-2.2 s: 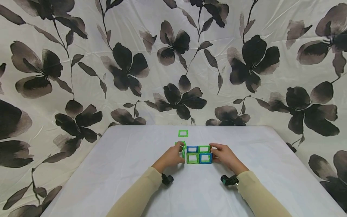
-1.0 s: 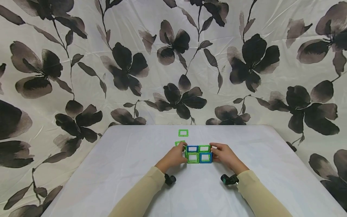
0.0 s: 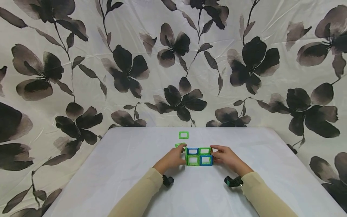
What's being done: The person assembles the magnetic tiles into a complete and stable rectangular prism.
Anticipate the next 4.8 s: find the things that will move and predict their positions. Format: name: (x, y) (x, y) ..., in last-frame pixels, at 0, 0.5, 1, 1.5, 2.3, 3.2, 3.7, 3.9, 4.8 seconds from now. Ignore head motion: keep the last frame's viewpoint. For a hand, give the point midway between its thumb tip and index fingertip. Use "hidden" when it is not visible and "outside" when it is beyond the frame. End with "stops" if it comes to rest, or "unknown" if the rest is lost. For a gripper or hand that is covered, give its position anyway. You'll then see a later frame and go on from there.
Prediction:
green square magnetic tile: (180, 146) (180, 146) (180, 146) (182, 146) (181, 145) (184, 141) (188, 142) (190, 143) (198, 148)
left hand: (181, 152) (178, 147) (177, 145) (177, 146) (175, 147) (178, 142) (183, 142) (185, 143) (194, 148)

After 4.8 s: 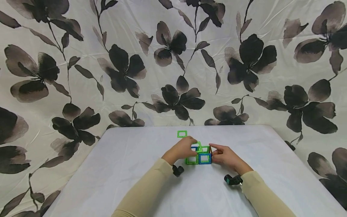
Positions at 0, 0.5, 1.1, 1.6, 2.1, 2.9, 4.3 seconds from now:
green square magnetic tile: (196, 147) (201, 150) (203, 150) stops
left hand: (192, 147) (196, 150) (198, 150) (200, 150) (201, 150) (201, 150) (183, 134)

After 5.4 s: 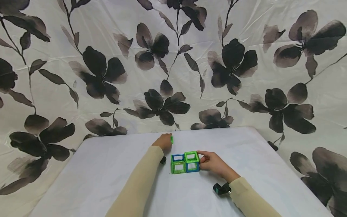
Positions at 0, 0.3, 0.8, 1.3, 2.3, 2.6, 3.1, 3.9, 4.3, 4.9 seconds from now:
green square magnetic tile: (171, 140) (171, 140) (171, 140) (171, 142) (170, 146) (170, 147) (171, 149) (174, 154) (176, 158) (178, 159)
left hand: (166, 138) (166, 140) (166, 143) (167, 143) (166, 146) (166, 147) (168, 148) (171, 153) (173, 156) (175, 158)

